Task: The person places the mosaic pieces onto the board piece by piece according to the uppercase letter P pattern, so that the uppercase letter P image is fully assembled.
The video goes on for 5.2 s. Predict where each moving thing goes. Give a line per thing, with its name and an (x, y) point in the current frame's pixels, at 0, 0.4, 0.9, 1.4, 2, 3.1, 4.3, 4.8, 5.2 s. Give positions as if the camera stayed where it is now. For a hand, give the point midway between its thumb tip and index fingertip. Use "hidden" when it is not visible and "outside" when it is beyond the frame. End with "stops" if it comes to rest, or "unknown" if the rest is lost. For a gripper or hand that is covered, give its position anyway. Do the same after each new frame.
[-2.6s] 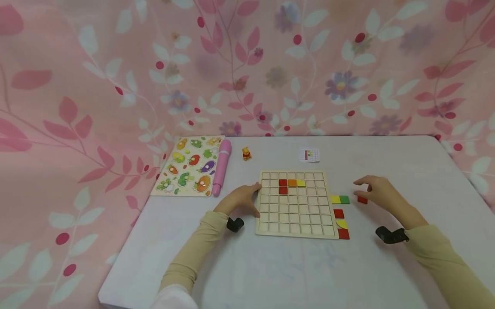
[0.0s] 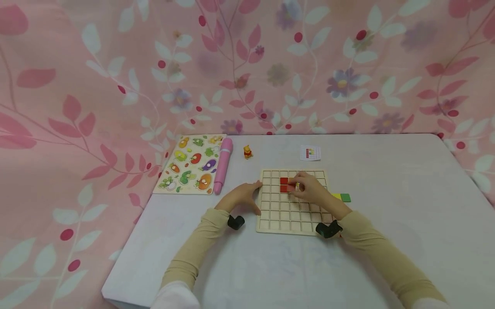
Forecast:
red square tile: (291, 188) (286, 192) (286, 197) stops
right hand: (289, 189) (283, 193) (282, 198) (282, 200) (280, 201) (306, 180) (337, 212) stops

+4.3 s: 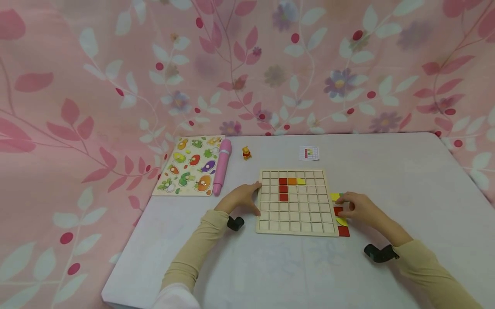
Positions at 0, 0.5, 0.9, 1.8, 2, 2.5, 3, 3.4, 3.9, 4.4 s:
red square tile: (338, 211) (339, 210) (338, 209) (320, 200) (312, 198) (295, 196) (288, 201) (285, 204) stops
right hand: (336, 211) (337, 212) (337, 211) (317, 203) (309, 200) (292, 198) (284, 203) (282, 205) stops

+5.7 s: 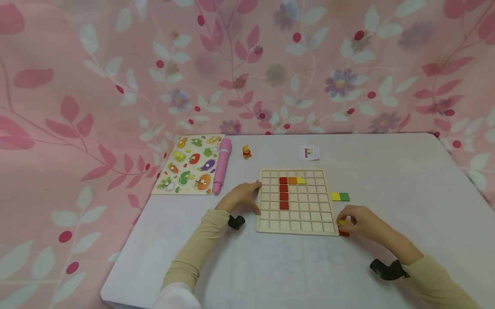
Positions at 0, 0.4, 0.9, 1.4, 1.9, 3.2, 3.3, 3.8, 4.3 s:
red square tile: (344, 233) (343, 231) (346, 222) (332, 204) (311, 201) (285, 214) stops
right hand: (337, 226) (339, 234) (342, 226) (327, 209) (306, 204) (281, 216) stops

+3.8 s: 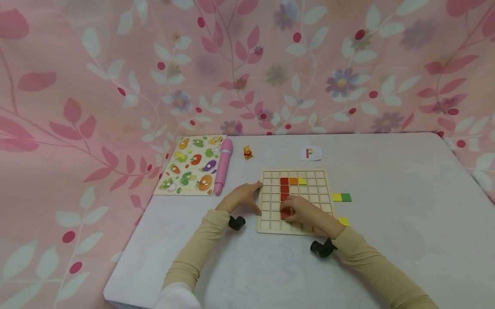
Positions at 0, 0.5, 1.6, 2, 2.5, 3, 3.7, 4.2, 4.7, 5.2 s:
green square tile: (346, 197) (346, 197) (346, 197) (346, 197) (346, 198) (348, 193) (329, 184) (311, 185) (300, 189) (297, 196)
right hand: (281, 218) (282, 217) (344, 191) (346, 196) (347, 199) (348, 195) (328, 186) (309, 187) (298, 193) (295, 198)

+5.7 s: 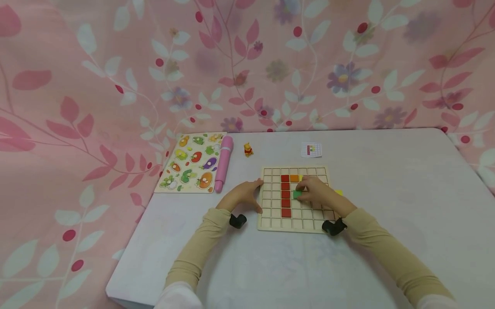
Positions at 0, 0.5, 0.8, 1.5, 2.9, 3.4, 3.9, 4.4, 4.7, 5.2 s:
yellow quarter-circle tile: (345, 219) (345, 219) (345, 219) (345, 219) (346, 215) (347, 212) (344, 211) (340, 202) (326, 195) (308, 191)
right hand: (295, 196) (294, 196) (294, 195) (333, 188) (345, 215) (342, 214) (343, 213) (338, 205) (322, 197) (305, 194)

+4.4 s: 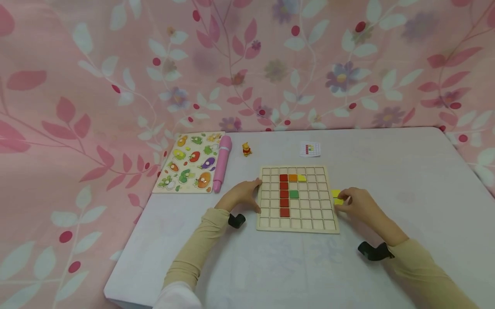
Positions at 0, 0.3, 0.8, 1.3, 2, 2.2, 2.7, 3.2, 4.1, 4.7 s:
yellow quarter-circle tile: (338, 202) (325, 195) (307, 190) (304, 194) stops
yellow square tile: (336, 193) (336, 193) (336, 193) (336, 193) (336, 193) (336, 193) (336, 193) (336, 193) (336, 193) (328, 187)
right hand: (336, 205) (320, 197) (303, 193) (299, 197) (299, 197) (299, 197) (298, 196) (316, 170) (335, 195) (327, 188)

